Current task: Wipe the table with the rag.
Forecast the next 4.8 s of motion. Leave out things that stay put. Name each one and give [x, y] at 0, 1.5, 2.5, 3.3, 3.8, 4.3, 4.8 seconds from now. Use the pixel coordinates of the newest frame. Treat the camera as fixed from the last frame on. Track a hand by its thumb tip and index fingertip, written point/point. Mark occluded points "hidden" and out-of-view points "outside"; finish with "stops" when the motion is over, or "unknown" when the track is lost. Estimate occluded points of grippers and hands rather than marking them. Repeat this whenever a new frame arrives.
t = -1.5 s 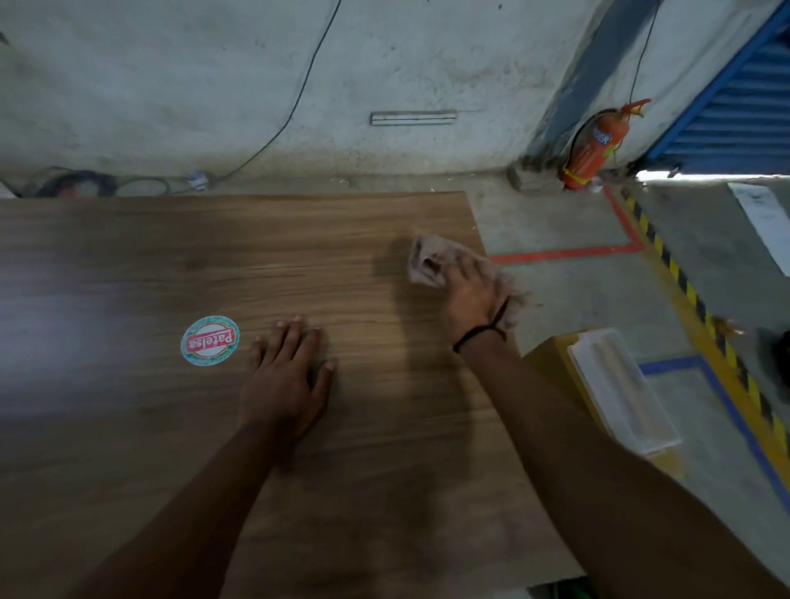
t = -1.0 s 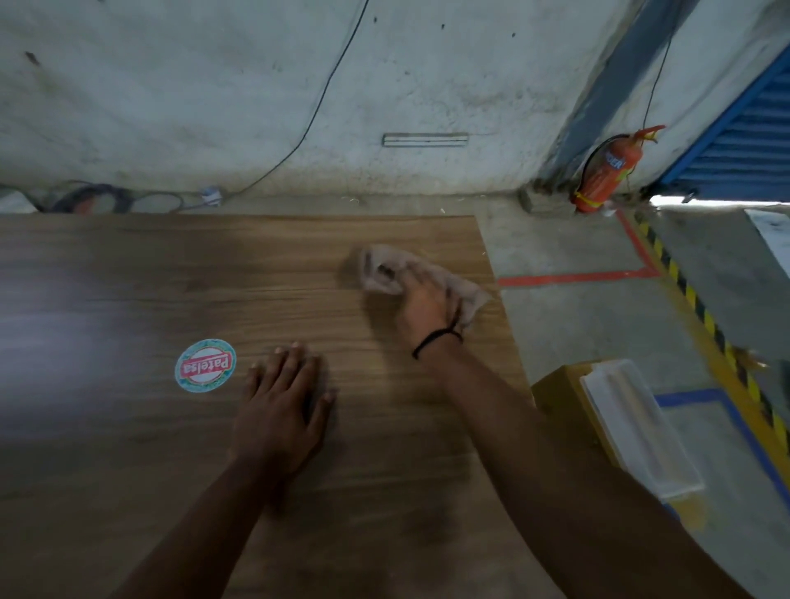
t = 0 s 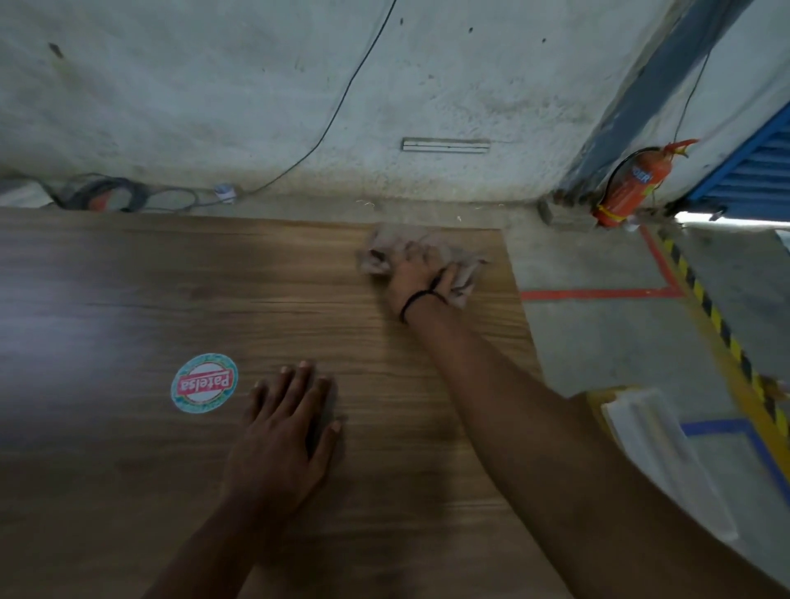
pinkish-brown rag: [421, 258] [214, 272] [359, 280] [394, 336] [191, 398] [222, 437] [370, 483]
left hand: [335, 421]/[325, 377] [88, 420]/[108, 384] [86, 424]/[107, 389] [47, 439]/[82, 404] [23, 482]/[47, 426] [26, 481]/[48, 431] outside/[26, 463]
right hand: [395, 269]/[398, 246] [175, 283]/[191, 260] [337, 278]/[342, 257] [357, 338]/[375, 318] [161, 410]/[169, 362] [168, 461]/[177, 419] [340, 480]/[367, 439]

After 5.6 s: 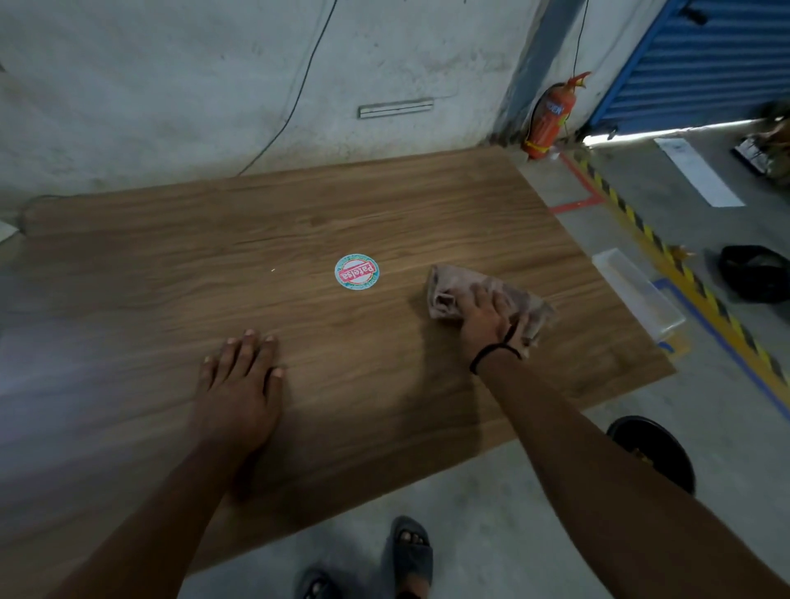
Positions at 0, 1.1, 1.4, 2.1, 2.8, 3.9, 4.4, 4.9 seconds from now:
pinkish-brown rag: [488, 304] [404, 384] [463, 357] [342, 439] [213, 486] [371, 295] [237, 301] [178, 326]
left hand: [276, 371]/[267, 341] [278, 394]/[269, 364] [278, 395]/[269, 364] [269, 394]/[265, 362] [107, 440]/[115, 406] [104, 390]/[109, 368] [111, 389]/[116, 365] [115, 391]/[115, 372]
right hand: [468, 310]/[455, 292] [379, 402]/[365, 378] [457, 367]/[443, 337] [301, 462]/[296, 425] [177, 504]/[163, 471] [344, 310]/[341, 286] [221, 293]/[211, 276] [128, 344]/[135, 318]

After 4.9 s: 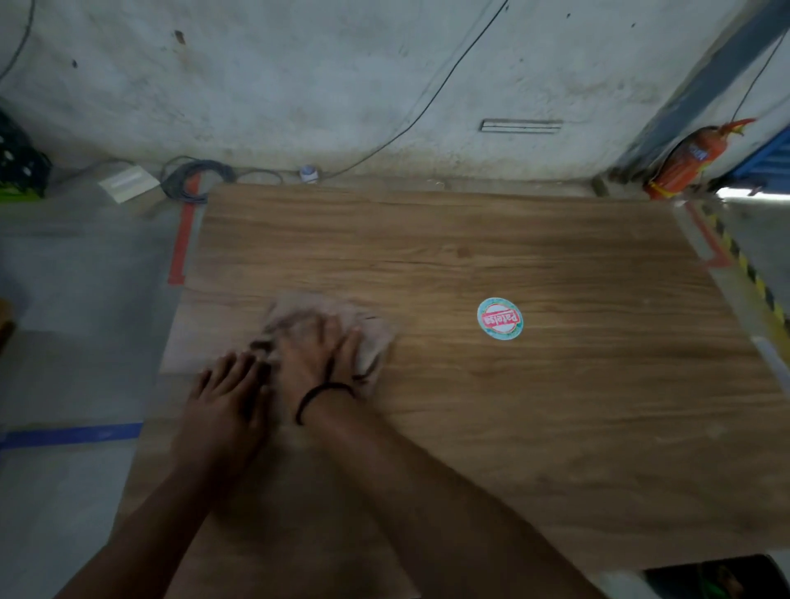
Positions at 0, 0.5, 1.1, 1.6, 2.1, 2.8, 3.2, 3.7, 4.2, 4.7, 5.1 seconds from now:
pinkish-brown rag: [327, 340] [456, 260] [456, 218] [353, 216] [297, 230] [243, 231] [245, 208] [256, 249] [203, 355] [259, 349] [232, 337]
left hand: [267, 393]/[261, 367] [279, 346]/[271, 332] [277, 344]/[272, 329] [276, 343]/[272, 326] [276, 343]/[274, 327] [231, 363]/[222, 347] [233, 363]/[222, 344] [199, 400]/[193, 375] [140, 448]/[130, 415] [140, 490]/[138, 456] [32, 541]/[91, 495]
right hand: [286, 350]/[290, 321] [428, 255]/[435, 242] [435, 201]/[448, 199] [332, 204]/[325, 197] [257, 231]/[280, 216] [195, 240]/[215, 228] [228, 239]/[213, 221] [223, 268]/[212, 256] [157, 395]/[152, 385] [220, 380]/[213, 369] [171, 348]/[204, 329]

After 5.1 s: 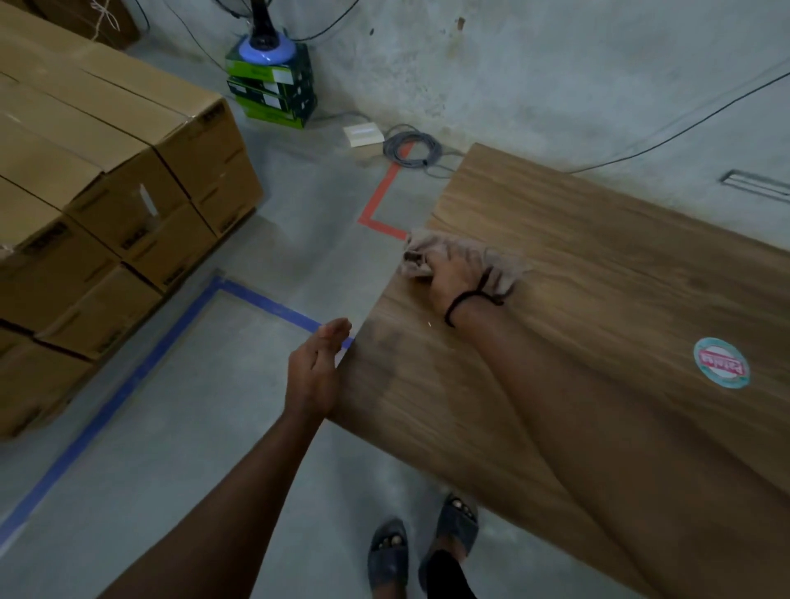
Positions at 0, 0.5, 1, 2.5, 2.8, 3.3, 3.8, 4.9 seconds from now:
pinkish-brown rag: [460, 263] [432, 342] [478, 361] [416, 385] [462, 329] [372, 398] [432, 424] [538, 412]
left hand: [327, 326]/[347, 322] [335, 340]/[355, 336] [360, 378]/[361, 339] [476, 502]/[464, 474] [477, 500]/[459, 453] [392, 506]/[387, 499] [364, 385]/[361, 367] [394, 414]/[398, 378]
right hand: [423, 250]/[436, 249] [406, 350]/[392, 338] [442, 376]/[426, 350] [389, 419]/[367, 388] [435, 337]/[421, 313] [356, 419]/[335, 403] [401, 459]/[378, 429] [507, 417]/[487, 387]

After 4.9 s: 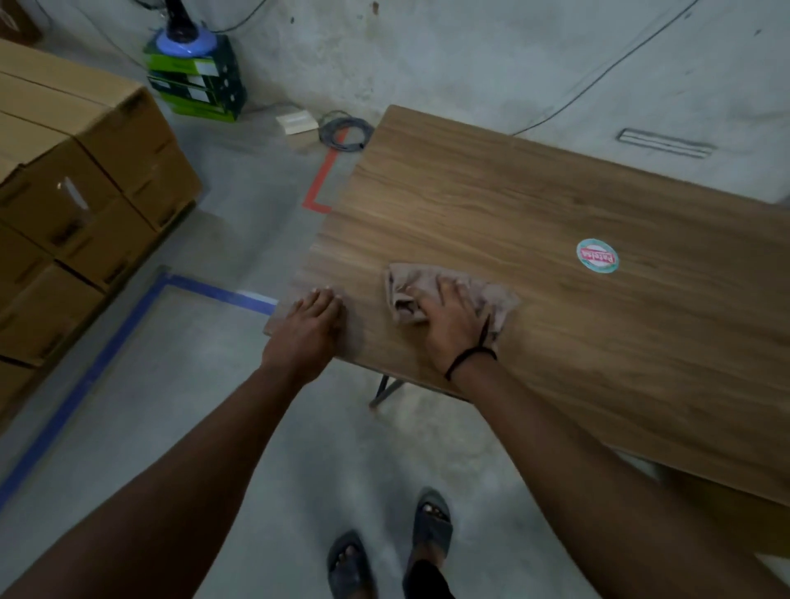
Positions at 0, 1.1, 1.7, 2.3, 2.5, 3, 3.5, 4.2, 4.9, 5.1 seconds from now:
pinkish-brown rag: [449, 300] [418, 410] [399, 390] [326, 328] [344, 359] [453, 374] [667, 451] outside outside outside
left hand: [333, 323]/[334, 296] [365, 326]/[369, 305] [286, 307]/[288, 300] [241, 282]/[271, 282] [291, 285]/[306, 282] [424, 343]/[419, 332] [558, 426]/[528, 396] outside outside outside
right hand: [425, 308]/[408, 289] [401, 447]/[377, 423] [372, 424]/[356, 409] [288, 371]/[285, 324] [338, 405]/[318, 397] [440, 418]/[424, 417] [647, 500]/[634, 460] outside outside outside

